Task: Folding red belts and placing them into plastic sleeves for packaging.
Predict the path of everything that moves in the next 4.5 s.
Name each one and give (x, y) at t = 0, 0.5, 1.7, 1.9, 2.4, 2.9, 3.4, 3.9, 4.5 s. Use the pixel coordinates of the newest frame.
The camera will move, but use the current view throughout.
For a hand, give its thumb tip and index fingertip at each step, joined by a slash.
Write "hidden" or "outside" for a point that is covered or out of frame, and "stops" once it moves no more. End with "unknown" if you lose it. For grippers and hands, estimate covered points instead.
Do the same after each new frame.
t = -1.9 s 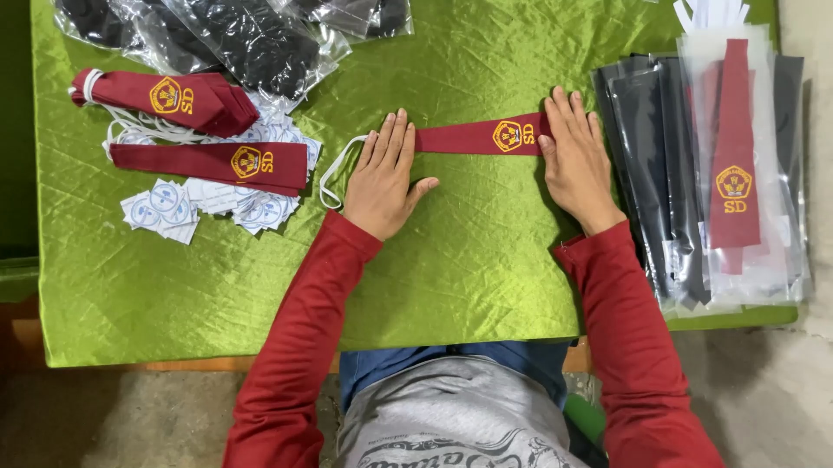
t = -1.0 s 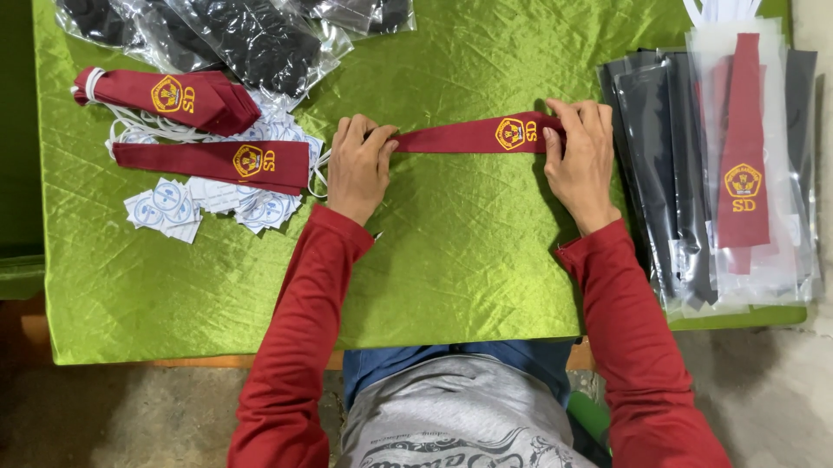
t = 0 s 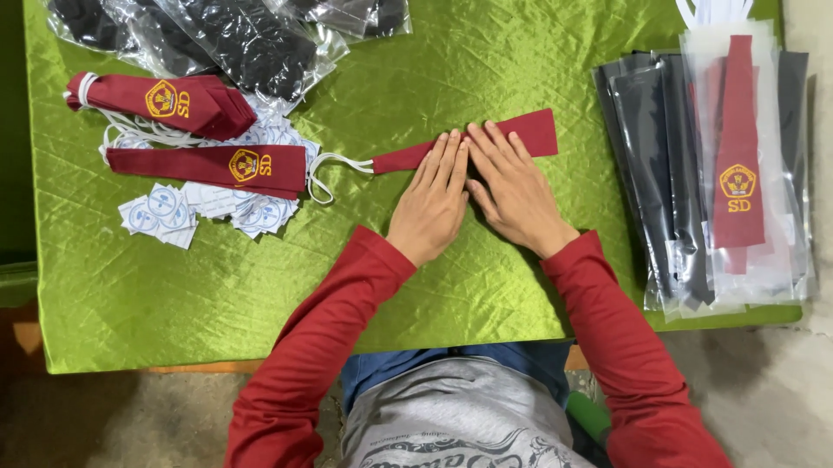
red SD tie with white cord: (465, 147) (464, 141) (467, 140) (466, 140) (467, 154) (482, 204) (486, 227) (484, 184) (467, 150)
left hand: (463, 191)/(464, 145) (393, 134)/(385, 95) (387, 143)/(388, 122) (391, 150)/(380, 126) (409, 154)/(414, 159) (460, 186)/(481, 187) (491, 248)/(523, 189) (479, 218)/(503, 212) (452, 203)/(440, 184)
right hand: (469, 182)/(463, 140) (519, 152)/(535, 119) (539, 135)/(539, 118) (535, 138)/(540, 115) (488, 162)/(497, 130) (493, 209)/(495, 172) (505, 223)/(520, 198) (509, 80)/(509, 80) (485, 62)/(484, 62)

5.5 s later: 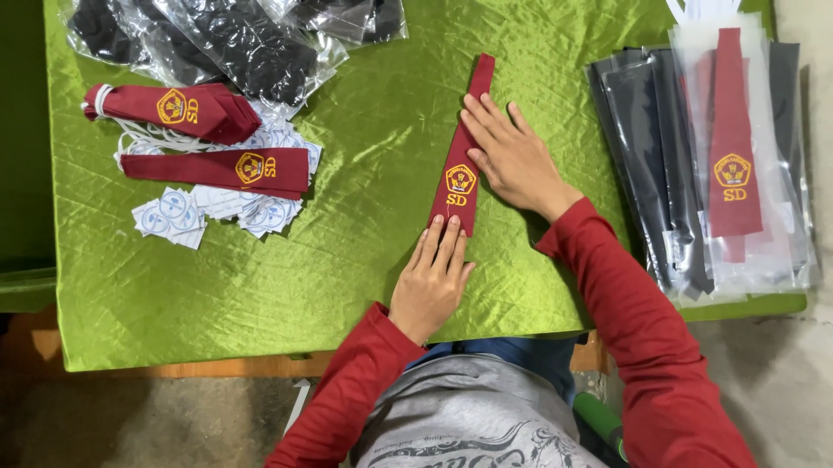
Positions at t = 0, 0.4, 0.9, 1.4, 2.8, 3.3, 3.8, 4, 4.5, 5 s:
red SD tie with white cord: (466, 146) (464, 147) (465, 149) (471, 148) (484, 152) (484, 150) (488, 149) (489, 149) (492, 159) (489, 160)
clear plastic sleeve: hidden hidden hidden hidden hidden hidden (531, 20) (523, 18) (503, 20) (484, 17)
left hand: (475, 261)/(464, 232) (471, 267)/(463, 239) (469, 265)/(464, 243) (459, 258)/(457, 235) (486, 165)/(478, 147) (486, 159)/(476, 147) (479, 159)/(475, 147) (476, 159)/(479, 144) (475, 177)/(482, 164) (461, 88)/(458, 68)
right hand: (468, 153)/(461, 115) (475, 102)/(473, 62) (477, 93)/(474, 55) (511, 72)/(512, 29) outside outside (571, 6)/(561, 9) (548, 44)/(556, 23) (531, 45)/(554, 17) (519, 41)/(539, 11)

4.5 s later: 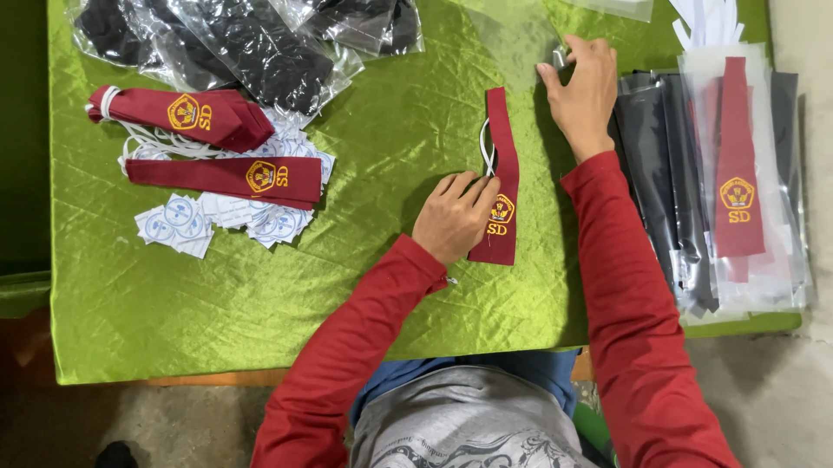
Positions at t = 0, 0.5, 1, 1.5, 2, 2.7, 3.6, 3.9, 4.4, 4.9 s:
red SD tie with white cord: (502, 175) (500, 176) (500, 176) (500, 175) (497, 177) (495, 191) (486, 199) (486, 199) (485, 196) (484, 191)
clear plastic sleeve: (515, 39) (498, 37) (490, 29) (486, 34) (484, 30) (481, 37) (480, 45) stops
left hand: (486, 193)/(495, 180) (474, 105)/(471, 85) (484, 80)/(479, 52) (473, 73)/(472, 57) (472, 74)/(468, 56) (459, 96)/(460, 80) (452, 120)/(457, 106) (444, 144)/(455, 125) (503, 213)/(472, 175) (502, 223)/(494, 195)
right hand: (541, 64)/(565, 38) (532, 62)/(551, 33) (513, 60)/(534, 33) (493, 101)/(514, 86) (484, 103)/(497, 85) (480, 115)/(474, 118) (512, 108)/(517, 127) (510, 126)/(501, 115) (506, 140)/(502, 124) (506, 143)/(501, 125)

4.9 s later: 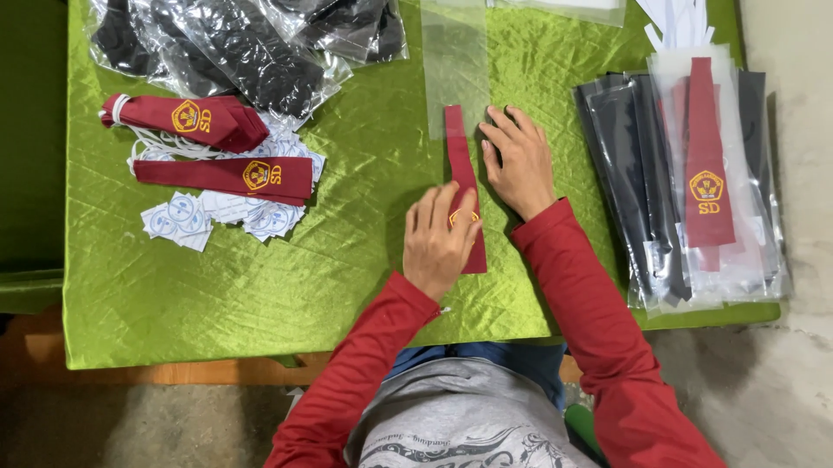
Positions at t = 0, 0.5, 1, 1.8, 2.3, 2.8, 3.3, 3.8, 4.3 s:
red SD tie with white cord: (463, 189) (463, 185) (461, 172) (460, 141) (457, 118) (456, 116) (465, 117) (463, 120) (461, 126)
clear plastic sleeve: (456, 58) (459, 76) (466, 97) (464, 102) (462, 100) (461, 101) (471, 102) (467, 103) (465, 110)
left hand: (480, 218)/(472, 192) (483, 283)/(473, 260) (482, 277)/(473, 250) (493, 276)/(482, 241) (494, 259)/(486, 221) (493, 258)/(480, 225) (451, 212)/(453, 196) (451, 204)/(453, 197) (454, 205)/(454, 203)
right hand: (486, 144)/(481, 127) (494, 172)/(488, 156) (494, 207)/(489, 191) (493, 210)/(488, 194) (492, 210)/(487, 186) (488, 215)/(474, 196) (478, 223)/(472, 207) stops

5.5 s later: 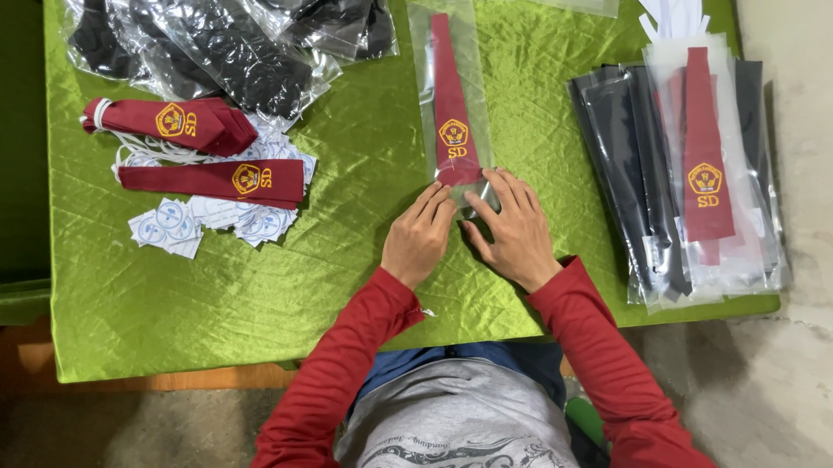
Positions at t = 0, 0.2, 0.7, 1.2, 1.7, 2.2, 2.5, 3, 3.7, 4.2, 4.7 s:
red SD tie with white cord: (449, 101) (451, 104) (457, 126) (457, 129) (448, 137) (450, 136) (446, 148) (497, 220) (446, 208) (511, 281) (499, 291)
clear plastic sleeve: (452, 107) (453, 111) (461, 133) (460, 137) (450, 142) (454, 143) (450, 152) (504, 219) (432, 218) (526, 288) (509, 294)
left hand: (457, 208)/(452, 205) (459, 213)/(451, 210) (457, 222)/(451, 214) (451, 213)/(446, 207) (446, 217)/(444, 211) (444, 218)/(462, 186) (422, 217)/(447, 178) (479, 227)/(486, 222) (331, 182)/(395, 163) (496, 285)/(487, 230) (501, 269)/(457, 212)
right hand: (464, 220)/(469, 195) (466, 226)/(478, 215) (481, 231)/(484, 226) (476, 210)/(482, 204) (490, 201)/(497, 195) (455, 243)/(483, 189) (489, 223)/(485, 191) (582, 238)/(609, 187) (535, 222)/(522, 223) (539, 195)/(536, 166) (502, 252)/(510, 209)

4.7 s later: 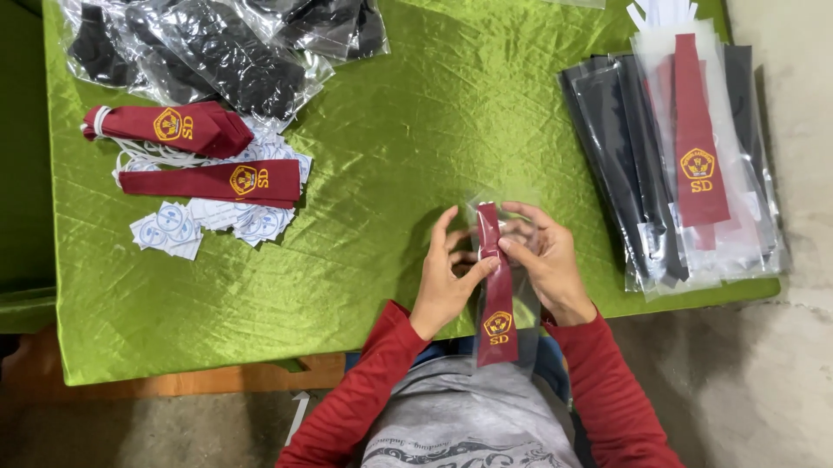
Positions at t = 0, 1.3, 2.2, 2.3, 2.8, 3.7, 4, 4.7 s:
red SD tie with white cord: (496, 283) (726, 135) (713, 136) (713, 136) (627, 128) (454, 236) (742, 118) (716, 115)
clear plastic sleeve: (506, 286) (742, 137) (731, 141) (731, 141) (643, 146) (445, 241) (729, 118) (710, 115)
left hand: (497, 261)/(452, 207) (486, 310)/(494, 294) (489, 309)/(496, 297) (490, 309)/(497, 298) (522, 280)/(512, 230) (406, 268)/(371, 169) (383, 239)/(358, 201) (380, 241)/(383, 220)
right hand: (498, 244)/(505, 201) (736, 91)/(745, 81) (711, 112)/(752, 73) (719, 104)/(752, 82) (659, 143)/(660, 159) (457, 248)/(452, 214) (754, 90)/(748, 89) (714, 98)/(739, 65)

